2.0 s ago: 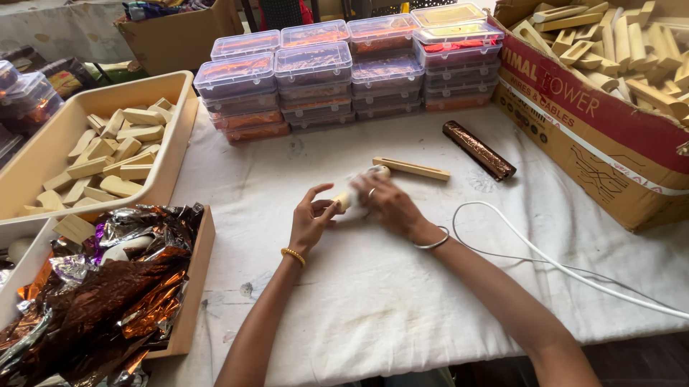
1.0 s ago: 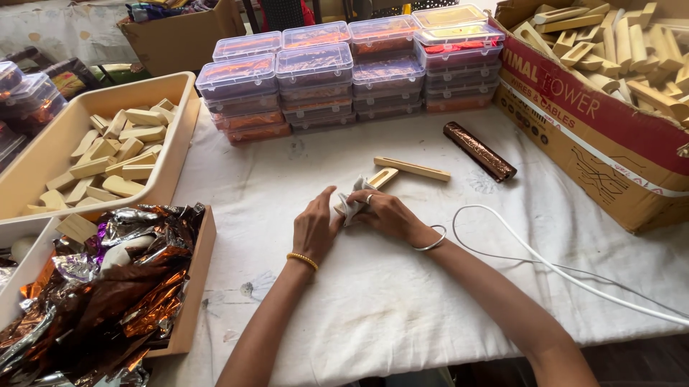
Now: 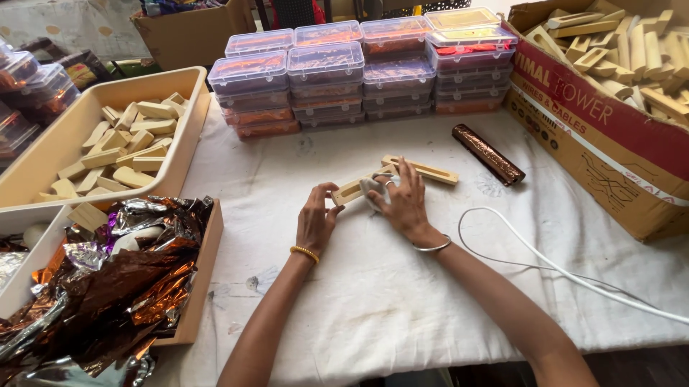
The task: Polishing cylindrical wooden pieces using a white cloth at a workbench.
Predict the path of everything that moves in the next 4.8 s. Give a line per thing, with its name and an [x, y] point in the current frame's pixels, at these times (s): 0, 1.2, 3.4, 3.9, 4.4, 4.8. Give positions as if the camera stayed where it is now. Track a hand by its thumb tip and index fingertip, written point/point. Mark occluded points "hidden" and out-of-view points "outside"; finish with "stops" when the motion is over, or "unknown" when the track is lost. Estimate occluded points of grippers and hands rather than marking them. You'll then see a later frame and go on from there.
slotted half-round wooden piece: [362, 186] [369, 192] [373, 195] [372, 190] [374, 191] [377, 187]
left hand: [340, 206]/[335, 187] [346, 220]/[361, 201] [360, 226]/[356, 202] [360, 213]/[356, 200] stops
right hand: [371, 195]/[379, 179] outside unknown

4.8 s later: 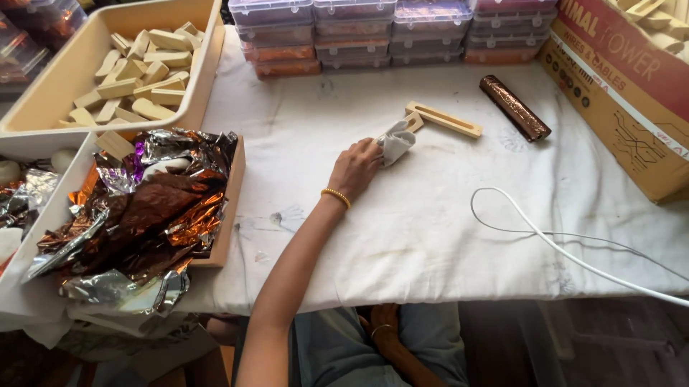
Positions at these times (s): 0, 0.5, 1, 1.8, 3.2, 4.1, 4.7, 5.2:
white polishing cloth: [395, 143] [395, 143] [387, 146] [373, 138] [376, 141] [400, 127] [385, 132] [393, 129]
left hand: [379, 162]/[378, 151] [377, 164]/[377, 153] [372, 159]/[378, 148] [369, 154]/[363, 124] [370, 151]/[372, 145] [367, 146]/[366, 143] stops
right hand: [340, 319]/[358, 296] [386, 375]/[378, 357] [372, 157]/[382, 117] [385, 132]/[386, 120] [389, 140]/[380, 127] [399, 133]/[395, 123] [387, 140]/[384, 124] [392, 134]/[396, 117]

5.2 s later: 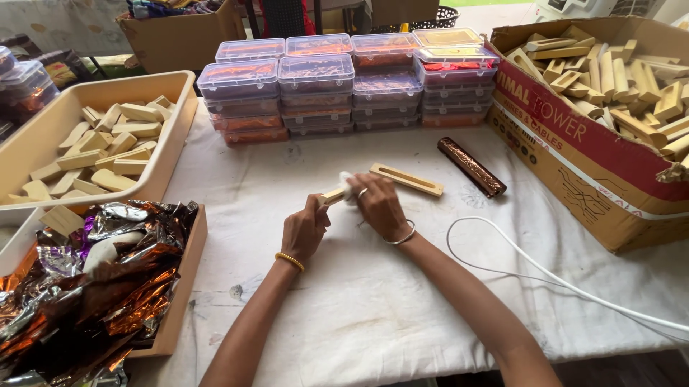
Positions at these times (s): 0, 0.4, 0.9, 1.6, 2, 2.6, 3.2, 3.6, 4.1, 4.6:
slotted half-round wooden piece: [344, 191] [339, 191] [331, 195] [341, 201] [339, 197] [353, 210] [360, 217] [363, 218] [347, 207] [344, 201]
white polishing cloth: [349, 187] [354, 188] [345, 192] [367, 176] [370, 177] [378, 184] [376, 186] [376, 188] [366, 195] [335, 209]
left hand: [325, 204]/[323, 200] [317, 198]/[318, 200] [308, 196]/[311, 198] [340, 213]/[335, 211] [334, 202]/[340, 211] [350, 221]/[344, 221] [357, 228]/[345, 223] [353, 232]/[345, 228] [342, 209]/[335, 203] [322, 199]/[321, 208]
right hand: [349, 192]/[351, 177] [355, 194]/[355, 179] [348, 197]/[347, 181] [372, 174]/[369, 171] [382, 170]/[372, 182] [383, 170]/[373, 183] [382, 170]/[370, 182] [381, 171]/[370, 183] [367, 182]/[368, 195] [329, 208]/[326, 188]

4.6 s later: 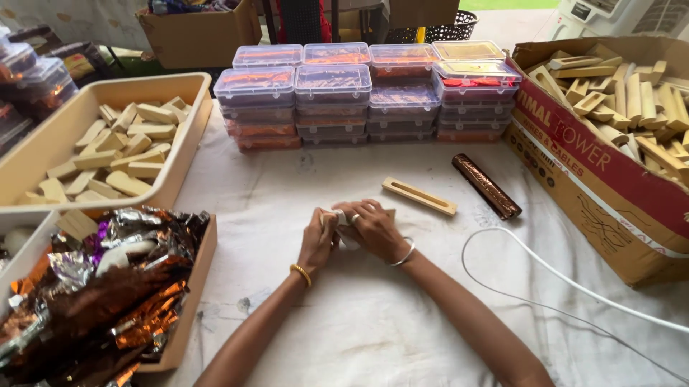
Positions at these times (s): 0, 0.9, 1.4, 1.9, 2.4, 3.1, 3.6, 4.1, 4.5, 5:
slotted half-round wooden piece: [356, 217] [352, 211] [350, 214] [361, 210] [360, 209] [352, 201] [344, 202] [360, 212] [361, 213] [350, 214]
white polishing cloth: [347, 226] [360, 211] [353, 203] [361, 215] [375, 207] [368, 209] [366, 207] [353, 216] [352, 216] [366, 207]
left hand: [334, 215]/[332, 222] [334, 213]/[336, 217] [343, 225]/[337, 219] [344, 237]/[343, 217] [346, 222]/[347, 219] [336, 221]/[340, 227] [312, 208]/[302, 196] [340, 221]/[326, 200] [334, 219]/[335, 213] [328, 214]/[329, 221]
right hand: [341, 225]/[339, 204] [361, 206]/[356, 198] [358, 213]/[353, 198] [367, 221]/[357, 206] [380, 204]/[381, 189] [370, 210]/[374, 194] [378, 206]/[373, 191] [353, 222]/[354, 204] [360, 217]/[358, 204] [368, 207]/[371, 194]

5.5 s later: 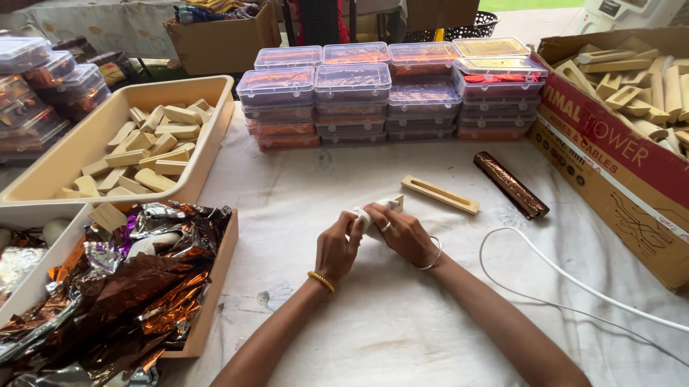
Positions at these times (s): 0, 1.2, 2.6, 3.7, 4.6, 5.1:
slotted half-round wooden piece: [375, 213] [363, 217] [386, 190] [388, 218] [383, 212] [382, 215]
white polishing cloth: [365, 220] [371, 218] [380, 204] [413, 200] [410, 209] [406, 206]
left hand: [359, 220]/[357, 222] [363, 226]/[358, 212] [367, 230]/[360, 212] [370, 227]/[373, 217] [355, 221]/[359, 211] [355, 224]/[366, 210]
right hand: [371, 225]/[370, 208] [377, 215]/[377, 200] [384, 213]/[386, 188] [422, 184]/[414, 179] [414, 186]/[407, 193] [416, 183]/[401, 204]

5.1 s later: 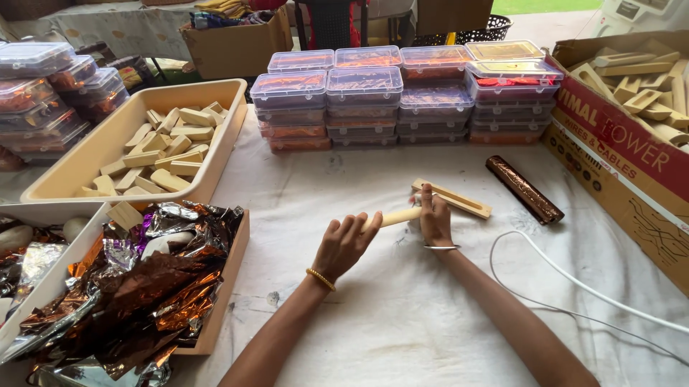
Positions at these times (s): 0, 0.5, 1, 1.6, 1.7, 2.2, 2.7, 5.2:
white polishing cloth: [417, 209] [368, 236] [372, 226] [400, 213] [385, 218] [393, 217] [405, 205] [395, 205]
left hand: [365, 226]/[376, 212] [357, 234]/[354, 208] [362, 232]/[360, 205] [366, 235]/[362, 210] stops
right hand: [427, 185]/[411, 207] [365, 244]/[364, 209] [377, 225]/[375, 207] [402, 209]/[401, 193] [384, 218]/[385, 200] [390, 227]/[383, 209] [398, 208]/[408, 198] [401, 212]/[403, 199]

